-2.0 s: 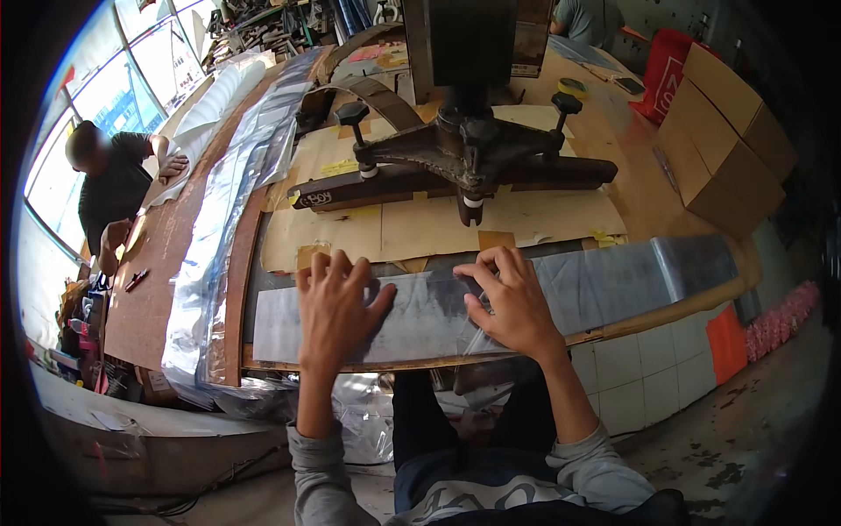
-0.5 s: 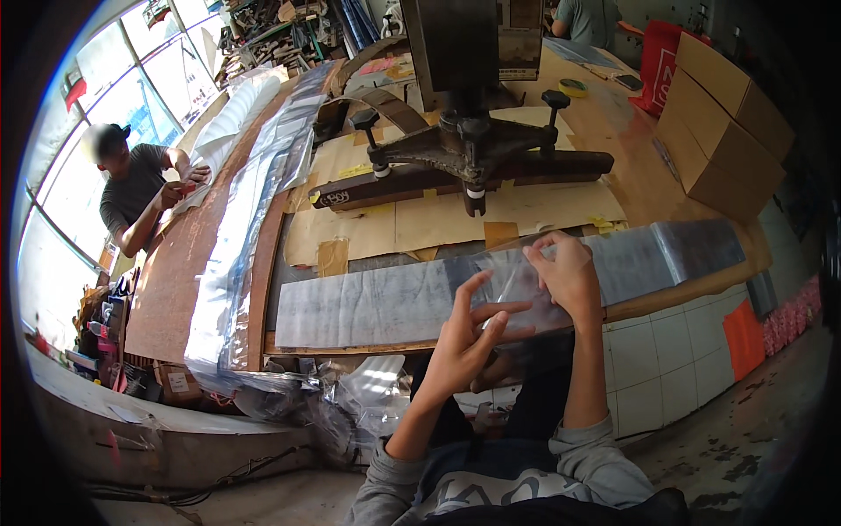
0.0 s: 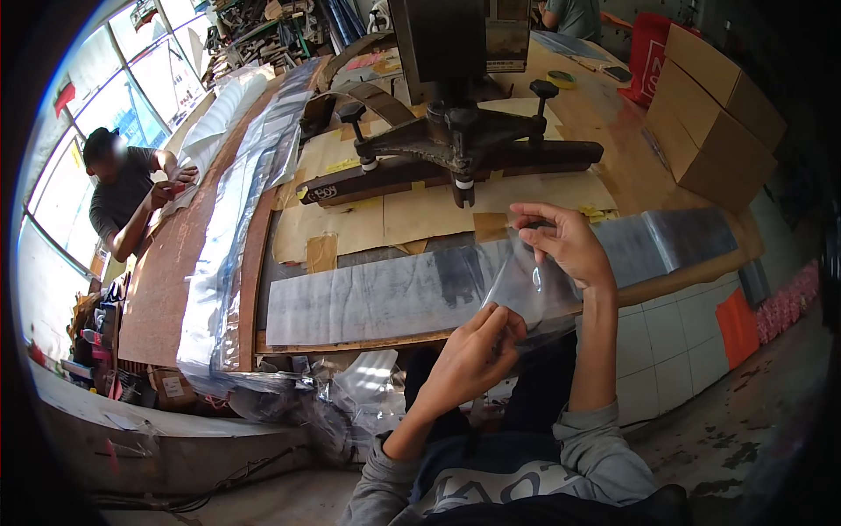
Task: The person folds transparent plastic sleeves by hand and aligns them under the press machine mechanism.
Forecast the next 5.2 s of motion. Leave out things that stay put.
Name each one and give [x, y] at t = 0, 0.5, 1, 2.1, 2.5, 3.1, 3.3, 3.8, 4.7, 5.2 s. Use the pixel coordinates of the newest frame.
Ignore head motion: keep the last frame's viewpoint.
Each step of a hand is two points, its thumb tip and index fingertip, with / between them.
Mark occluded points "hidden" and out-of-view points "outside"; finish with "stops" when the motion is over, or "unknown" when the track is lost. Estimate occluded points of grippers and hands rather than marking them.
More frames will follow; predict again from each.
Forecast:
transparent plastic sleeve: [532, 292] [515, 314] [487, 287] [481, 285] [480, 284] [483, 283] [483, 277] stops
left hand: [511, 341]/[513, 331] [484, 364]/[486, 321] [448, 294]/[441, 261] [441, 267]/[436, 247] [451, 264]/[434, 239] [446, 252]/[435, 234] [442, 251]/[432, 233] [436, 248]/[431, 224] [437, 242]/[433, 221] [438, 241]/[437, 224]
right hand: [520, 240]/[510, 210] [524, 283]/[522, 267] [515, 252]/[512, 234] [504, 230]/[500, 221] [503, 219]/[498, 209] [505, 215]/[495, 208] [505, 212]/[495, 205] stops

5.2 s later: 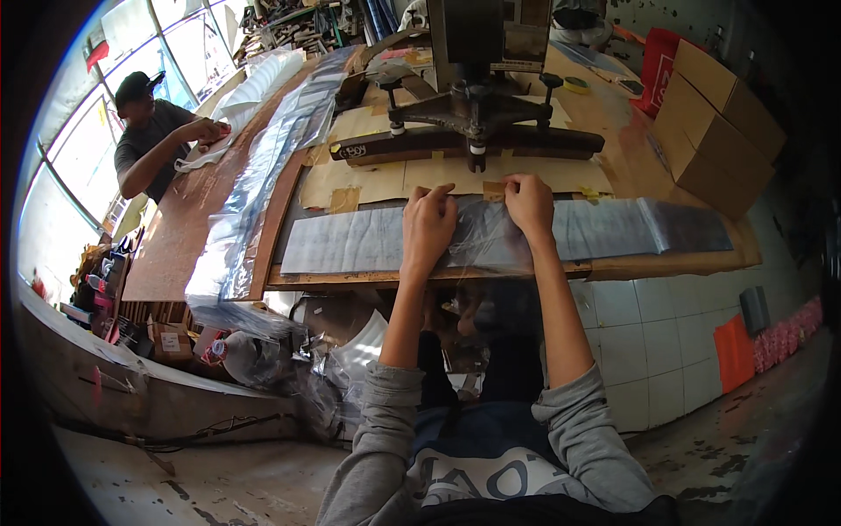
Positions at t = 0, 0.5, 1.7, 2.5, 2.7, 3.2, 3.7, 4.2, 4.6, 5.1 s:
transparent plastic sleeve: [486, 237] [485, 234] [486, 237] [486, 237] [491, 259] [519, 288] stops
left hand: [451, 201]/[451, 187] [453, 198]/[453, 189] [455, 204]/[453, 193] [437, 184]/[423, 181] [449, 211]/[404, 173] [492, 303]/[444, 235] [468, 292]/[477, 286] [445, 286]/[451, 276] [475, 296]/[463, 281] [477, 292]/[468, 280]
right hand: [510, 183]/[506, 184] [506, 185]/[509, 177] [507, 187]/[517, 172] [506, 200]/[499, 198] [528, 266]/[527, 257] [568, 287]/[584, 249] [567, 300]/[562, 301] [579, 299]/[564, 288] [577, 295]/[587, 271] [573, 294]/[575, 285]

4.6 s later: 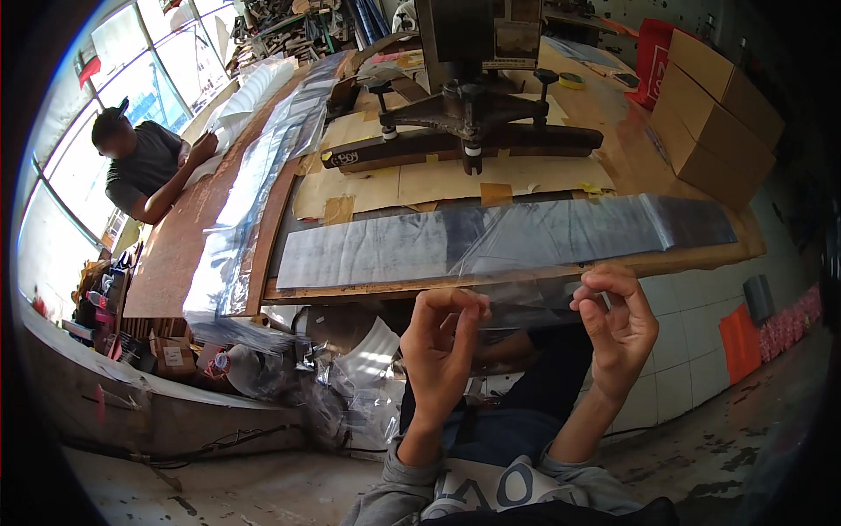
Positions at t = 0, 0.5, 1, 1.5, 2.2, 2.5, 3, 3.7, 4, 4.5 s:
transparent plastic sleeve: [526, 300] [519, 301] [518, 302] [505, 298] [496, 294] [475, 245] stops
left hand: [474, 308]/[461, 293] [476, 304]/[466, 292] [479, 307]/[475, 291] [454, 296]/[454, 290] [440, 282]/[441, 277] [439, 195]/[432, 195] [447, 202]/[447, 198] [440, 217]/[441, 187] [445, 219]/[440, 188] [444, 211]/[439, 181]
right hand: [581, 303]/[591, 278] [577, 302]/[578, 293] [576, 298]/[578, 286] [555, 301]/[574, 263] [543, 286]/[553, 278] [512, 208]/[514, 207] [506, 193]/[506, 191] [506, 191]/[502, 183] [516, 198]/[501, 186] [517, 199]/[500, 186]

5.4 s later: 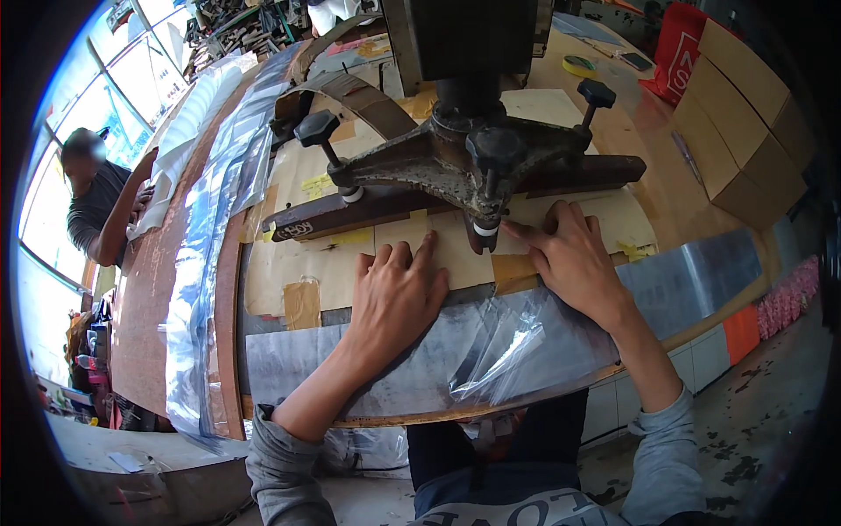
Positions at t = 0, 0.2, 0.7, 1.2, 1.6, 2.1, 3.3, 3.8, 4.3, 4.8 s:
left hand: [439, 274]/[429, 234] [439, 273]/[429, 233] [442, 270]/[429, 230] [456, 282]/[446, 241] [455, 283]/[445, 237] [454, 278]/[443, 233] [454, 277]/[451, 234] [453, 279]/[450, 235] [451, 275]/[433, 226] [444, 276]/[434, 241]
right hand: [535, 252]/[513, 228] [534, 253]/[514, 227] [533, 247]/[515, 221] [530, 241]/[515, 215] [510, 263]/[514, 235] [511, 265]/[514, 228] [509, 257]/[510, 218] [510, 258]/[512, 218] [509, 257]/[513, 218] [516, 254]/[519, 236]

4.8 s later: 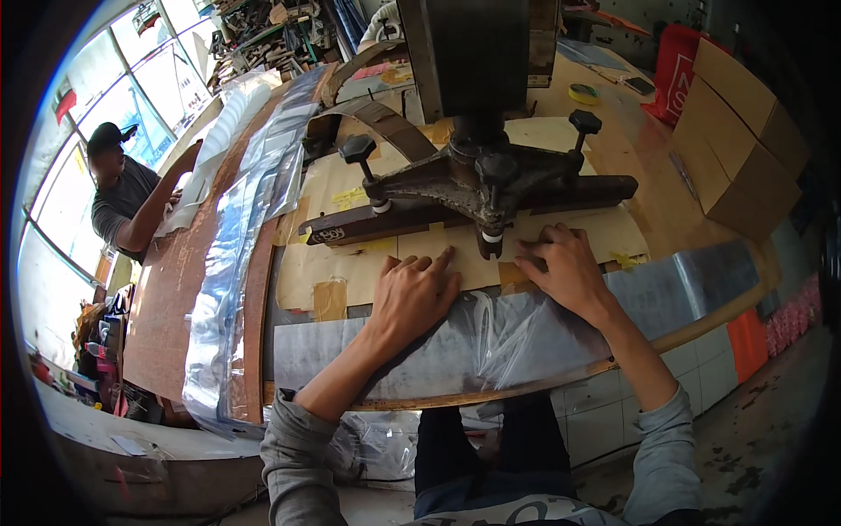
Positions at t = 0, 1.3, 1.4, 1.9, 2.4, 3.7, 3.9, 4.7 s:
transparent plastic sleeve: [499, 326] [501, 327] [500, 324] [505, 330] [503, 332] [507, 325] [503, 311] [530, 422]
left hand: [457, 280]/[449, 249] [462, 290]/[455, 267] [462, 291]/[454, 267] [463, 295]/[454, 269] [462, 295]/[454, 268] [458, 316]/[462, 307] [461, 322]/[459, 313] [487, 428]/[478, 351]
right hand: [521, 263]/[524, 247] [522, 260]/[527, 257] [522, 261]/[527, 257] [520, 263]/[525, 260] [520, 263]/[525, 259] [520, 256]/[525, 250] [519, 259]/[519, 255] [574, 443]/[573, 440]

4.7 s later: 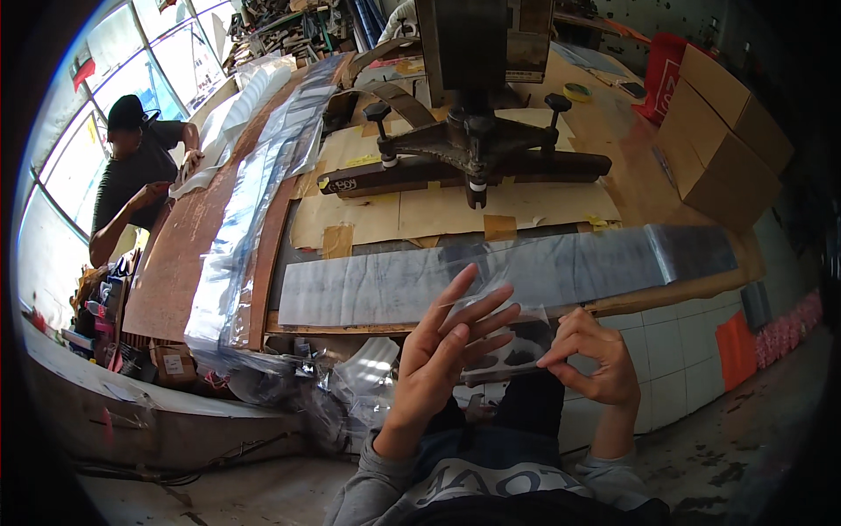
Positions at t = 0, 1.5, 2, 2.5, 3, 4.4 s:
transparent plastic sleeve: [506, 335] [509, 323] [511, 327] [507, 326] [527, 323] [547, 335]
left hand: [467, 324]/[462, 267] [458, 354]/[469, 323] [472, 319]/[469, 306] [476, 320]/[469, 294] [538, 369]/[529, 329] [499, 349]/[525, 325]
right hand: [549, 372]/[547, 364] [712, 373]/[719, 363] [563, 343]/[560, 335] [538, 346]/[541, 329] [571, 356]/[564, 327] [605, 394]/[613, 384]

